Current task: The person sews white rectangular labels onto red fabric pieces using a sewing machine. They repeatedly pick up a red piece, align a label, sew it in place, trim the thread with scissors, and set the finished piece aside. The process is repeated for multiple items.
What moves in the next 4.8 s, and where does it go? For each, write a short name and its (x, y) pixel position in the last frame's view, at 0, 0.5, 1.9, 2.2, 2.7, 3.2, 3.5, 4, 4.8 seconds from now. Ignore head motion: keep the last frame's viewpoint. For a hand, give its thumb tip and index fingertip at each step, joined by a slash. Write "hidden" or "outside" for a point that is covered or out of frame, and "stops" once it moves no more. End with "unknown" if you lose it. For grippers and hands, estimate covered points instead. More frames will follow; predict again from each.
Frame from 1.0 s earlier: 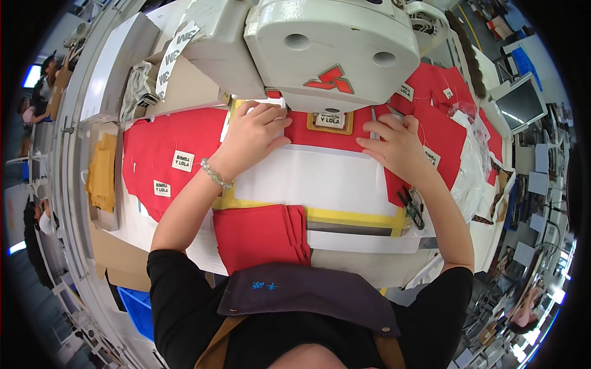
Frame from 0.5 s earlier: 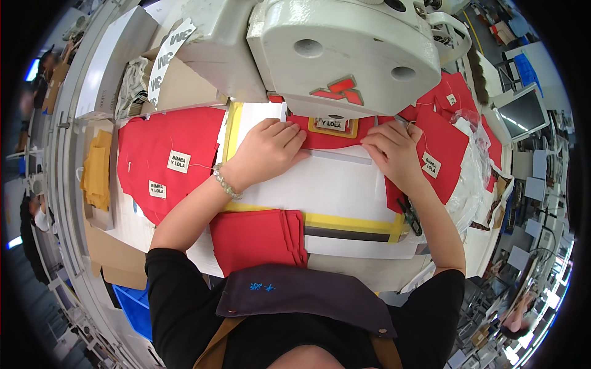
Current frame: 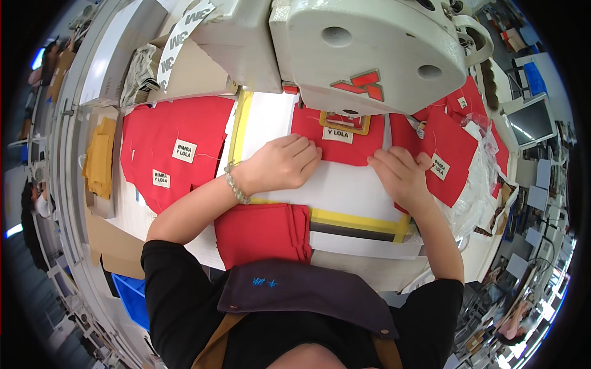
red fabric piece with white label: (338, 132) (329, 150) (329, 148) (270, 153) (270, 167) (261, 142) (270, 140) (198, 158) (198, 158)
black thread snips: hidden hidden (421, 179) (338, 143) (313, 135) (378, 169) (398, 189) (403, 213) (402, 219)
left hand: (302, 161)/(315, 151) (289, 193)/(301, 184) (281, 193)/(293, 183) (252, 216)/(263, 210) (240, 216)/(246, 212) (216, 135)/(223, 129) (222, 171)/(220, 160) (161, 181)/(157, 178) (351, 201)/(365, 189)
right hand: (379, 168)/(375, 162) (385, 201)/(391, 196) (414, 176)/(422, 153) (361, 153)/(347, 131) (330, 142)/(324, 128) (381, 168)/(383, 149) (398, 190)/(404, 170) (398, 211)/(408, 196) (388, 218)/(400, 203)

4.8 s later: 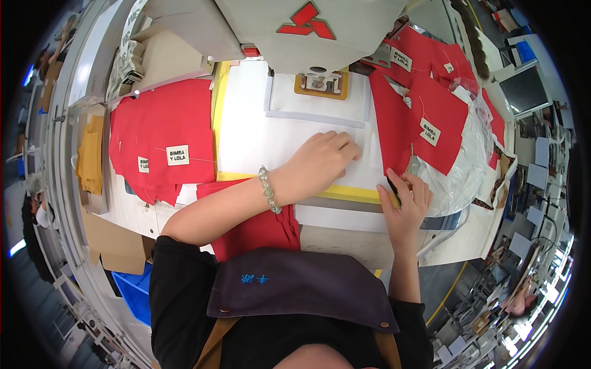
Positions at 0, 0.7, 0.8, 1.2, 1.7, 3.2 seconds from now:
small translucent white backing patch: hidden (348, 145) (350, 134) (329, 115) (323, 105) (327, 93)
left hand: (339, 172)/(352, 158) (336, 148)/(331, 145) (333, 140)/(336, 135) (312, 125)/(319, 117) (306, 125)/(314, 112) (290, 147)/(308, 129)
right hand: (380, 190)/(391, 172) (355, 151)/(364, 146) (353, 139)/(360, 132) (342, 135)/(340, 120) (328, 143)/(331, 114) (326, 136)/(329, 105)

